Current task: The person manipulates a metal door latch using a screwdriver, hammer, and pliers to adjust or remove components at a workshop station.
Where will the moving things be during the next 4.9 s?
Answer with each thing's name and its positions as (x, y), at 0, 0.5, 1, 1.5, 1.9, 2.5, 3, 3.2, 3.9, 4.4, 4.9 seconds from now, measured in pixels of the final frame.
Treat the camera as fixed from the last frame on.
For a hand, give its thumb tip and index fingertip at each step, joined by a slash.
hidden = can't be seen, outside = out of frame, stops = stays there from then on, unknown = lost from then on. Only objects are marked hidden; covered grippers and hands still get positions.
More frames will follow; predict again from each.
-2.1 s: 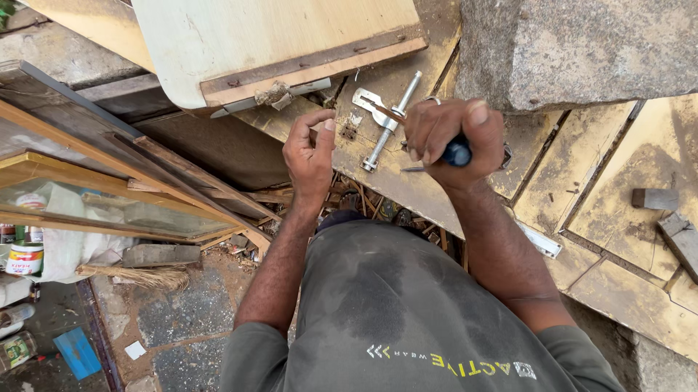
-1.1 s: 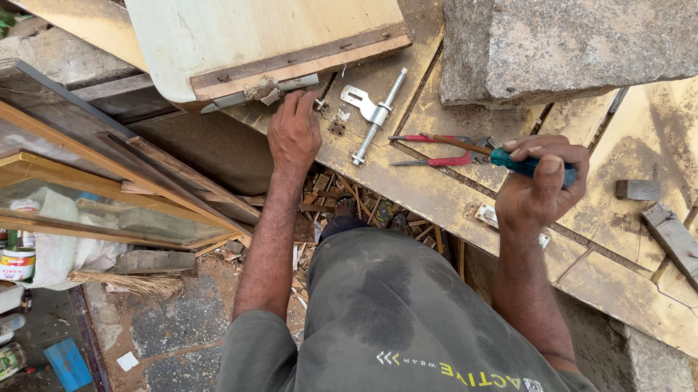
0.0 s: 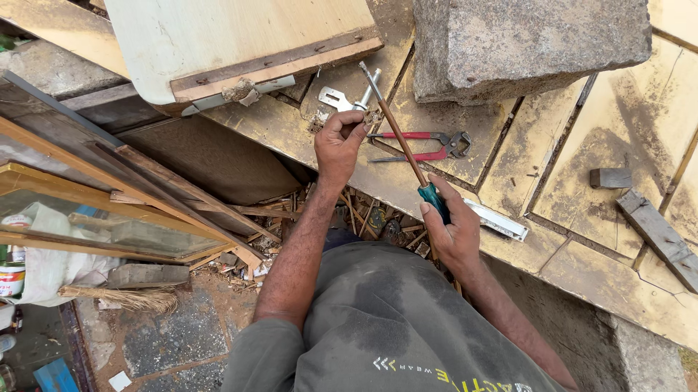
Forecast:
screwdriver with teal handle: (414, 167) (417, 160) (412, 164) (412, 164) (417, 164) (413, 171) (411, 172) (437, 168) (425, 168) (419, 169) (419, 171)
small metal latch bracket: (371, 118) (376, 121) (378, 125) (380, 130) (380, 127) (382, 135) (382, 137) (379, 133) (388, 135) (388, 138) (394, 146)
left hand: (365, 126)/(362, 117) (369, 127)/(367, 119) (371, 129)/(371, 121) (371, 134)/(371, 127) (372, 134)/(370, 126) (375, 140)/(375, 132) (376, 139)/(375, 133) (372, 138)/(371, 131) (381, 139)/(379, 132) (381, 142)/(380, 134) (387, 147)/(387, 139)
right hand: (423, 206)/(431, 178) (423, 198)/(431, 170) (422, 202)/(429, 176) (424, 200)/(429, 174) (429, 207)/(436, 180) (423, 208)/(431, 182) (424, 209)/(433, 181) (432, 212)/(443, 185) (428, 208)/(436, 181) stops

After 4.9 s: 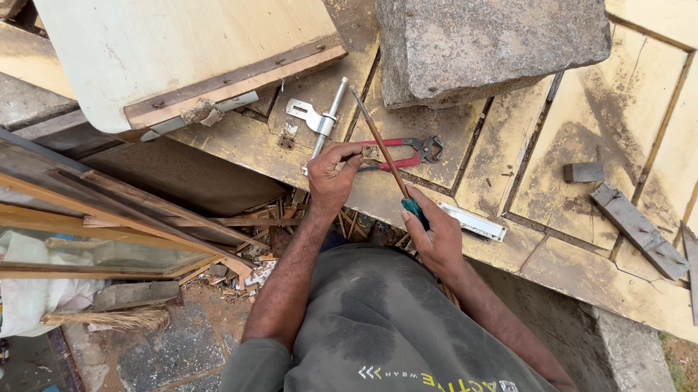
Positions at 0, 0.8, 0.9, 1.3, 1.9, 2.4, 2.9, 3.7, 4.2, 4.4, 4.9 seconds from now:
screwdriver with teal handle: (396, 176) (436, 136) (442, 140) (440, 136) (460, 179) (421, 191) (425, 182) (422, 184) (410, 193) (439, 194) (440, 195)
small metal latch bracket: (370, 154) (398, 181) (400, 182) (399, 177) (377, 166) (376, 169) (375, 167) (374, 168) (371, 168) stops
left hand: (363, 155)/(362, 147) (393, 195)/(391, 181) (396, 196)/(393, 184) (400, 201)/(389, 171) (381, 181)/(371, 158) (378, 184)/(371, 162) (376, 178)/(370, 158) (364, 168)/(367, 157) (359, 168)/(362, 159) stops
right hand: (409, 212)/(416, 183) (409, 184)/(426, 167) (410, 185)/(427, 168) (408, 186)/(426, 165) (436, 222)/(458, 193) (418, 233)/(429, 201) (419, 224)/(429, 192) (422, 228)/(435, 198) (417, 233)/(430, 203) (420, 239)/(433, 209) (417, 238)/(427, 209)

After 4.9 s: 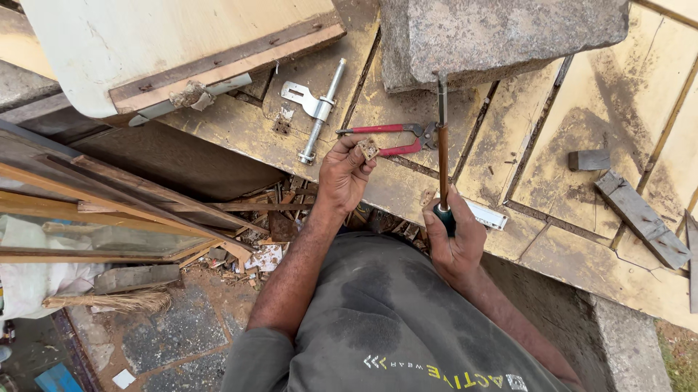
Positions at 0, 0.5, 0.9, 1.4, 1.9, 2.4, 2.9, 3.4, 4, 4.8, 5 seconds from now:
screwdriver with teal handle: (443, 172) (425, 167) (426, 161) (456, 165) (426, 148) (426, 148) (426, 148) hidden hidden hidden hidden
small metal latch bracket: (369, 149) (369, 149) (360, 157) (380, 154) (386, 150) (398, 274) (233, 321) (167, 301) (159, 275) (229, 321) (255, 331)
left hand: (358, 150)/(362, 139) (359, 149)/(360, 139) (355, 159)/(349, 146) (374, 155)/(370, 144) (385, 150)/(378, 142) (395, 270)/(403, 267) (238, 316)/(239, 316) (171, 301)/(171, 302) (158, 279)/(159, 276) (232, 320)/(228, 322) (260, 332)/(255, 335)
right hand: (418, 217)/(429, 187) (424, 214)/(434, 184) (446, 198)/(444, 172) (470, 201)/(485, 178) (472, 215)/(494, 200) (390, 332)/(400, 333) (174, 340)/(178, 345) (112, 270)/(112, 269) (149, 225)/(148, 222) (248, 249)/(246, 247) (253, 267)/(251, 268)

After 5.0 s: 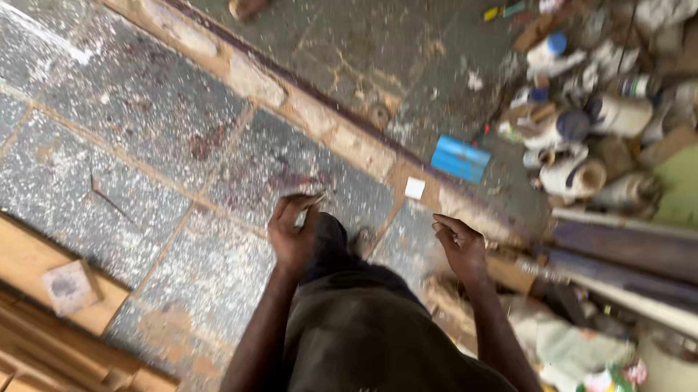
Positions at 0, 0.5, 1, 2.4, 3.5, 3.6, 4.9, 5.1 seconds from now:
small metal latch bracket: (321, 198) (174, 237) outside (293, 130) (462, 242) (470, 240) (499, 290) (514, 313)
hammer with wooden handle: hidden hidden hidden hidden (371, 212) (387, 220) (444, 298) (453, 308)
left hand: (313, 205)/(314, 198) (250, 195)/(243, 196) outside (298, 128)/(298, 130) (466, 240)/(467, 239) (472, 240)/(475, 239) (496, 289)/(505, 290) (511, 313)/(519, 313)
right hand: (438, 228)/(437, 214) (331, 210)/(333, 200) (222, 282)/(229, 270) outside (377, 205)/(371, 201) (392, 217)/(386, 213) (441, 294)/(437, 293) (450, 304)/(445, 302)

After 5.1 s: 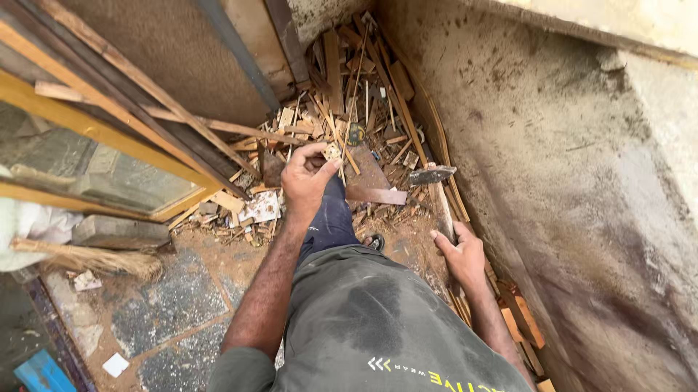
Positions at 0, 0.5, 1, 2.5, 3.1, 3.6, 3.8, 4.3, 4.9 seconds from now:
small metal latch bracket: (333, 154) outside outside hidden outside outside outside outside outside
hammer with wooden handle: (441, 209) (413, 86) (402, 7) outside outside (418, 6) outside outside outside
left hand: (336, 162)/(326, 146) outside outside outside outside outside outside outside outside
right hand: (433, 235)/(441, 232) (398, 112)/(413, 105) (396, 48)/(418, 17) (406, 23)/outside (425, 35)/(437, 6) (420, 41)/(433, 13) (428, 37)/(445, 8) (423, 34)/outside (421, 24)/outside

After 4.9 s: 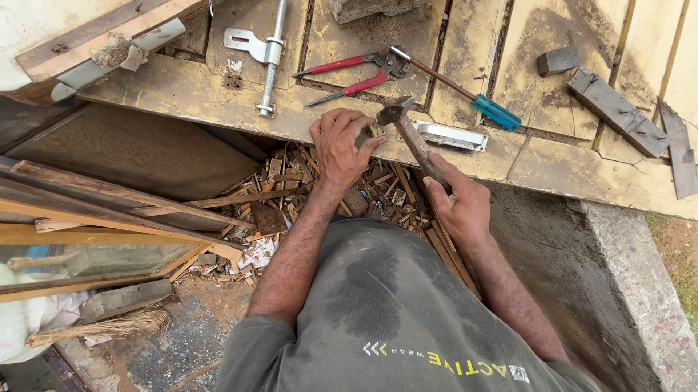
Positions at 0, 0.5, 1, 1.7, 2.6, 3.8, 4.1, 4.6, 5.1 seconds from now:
small metal latch bracket: (375, 130) (373, 127) (375, 125) (375, 124) (372, 129) (374, 134) (375, 140) (331, 135) (308, 136)
hammer with wooden handle: (420, 150) (424, 149) (428, 143) (427, 147) (456, 144) (414, 155) stops
left hand: (386, 139)/(370, 123) (380, 135)/(368, 118) (376, 134)/(368, 116) (379, 134)/(368, 119) (370, 128)/(370, 116) (366, 134)/(369, 125) (369, 139)/(370, 126) (335, 149)/(322, 130) (314, 152)/(303, 128)
right hand: (427, 183)/(435, 154) (431, 185)/(442, 157) (434, 182)/(444, 153) (430, 185)/(443, 158) (454, 178)/(471, 149) (423, 157)/(436, 129) (376, 150)/(378, 122) (332, 147)/(331, 139) (360, 97)/(325, 52)

